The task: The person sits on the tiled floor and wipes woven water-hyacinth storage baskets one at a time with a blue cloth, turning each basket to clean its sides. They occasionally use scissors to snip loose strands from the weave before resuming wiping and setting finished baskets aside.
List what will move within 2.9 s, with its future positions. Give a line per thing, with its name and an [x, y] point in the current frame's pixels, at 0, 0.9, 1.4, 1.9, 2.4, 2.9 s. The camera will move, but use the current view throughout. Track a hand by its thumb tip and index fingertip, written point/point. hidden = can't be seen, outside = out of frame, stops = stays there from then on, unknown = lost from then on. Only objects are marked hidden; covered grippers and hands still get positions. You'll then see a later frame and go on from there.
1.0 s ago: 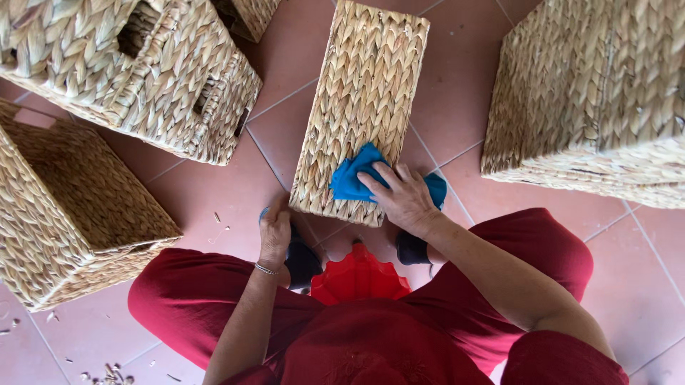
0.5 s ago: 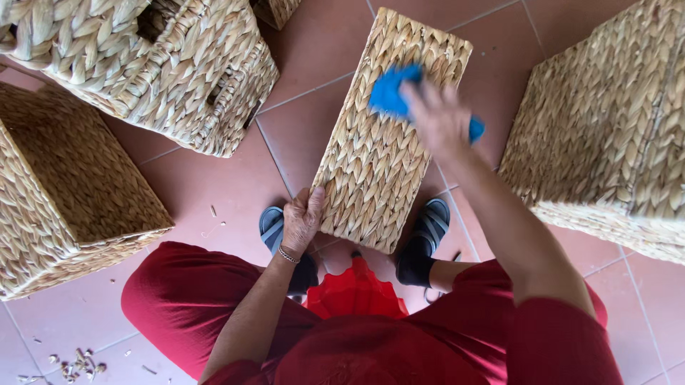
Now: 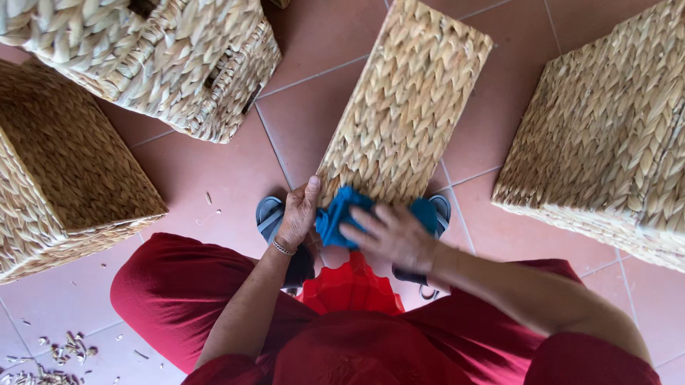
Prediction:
narrow woven water-hyacinth basket: [402, 115] [402, 131] [396, 125] [384, 129] stops
blue cloth: [369, 219] [380, 165] [387, 132] [454, 42] [395, 180] [437, 79]
left hand: [315, 180]/[327, 193] [318, 177]/[322, 199] [313, 179]/[321, 186] [305, 179]/[316, 188] [307, 172]/[315, 189] [311, 170]/[320, 176]
right hand: [378, 229]/[343, 222] [382, 178]/[355, 166] [377, 154]/[368, 126] [451, 51]/[448, 10] [396, 199]/[394, 180] [420, 99]/[445, 65]

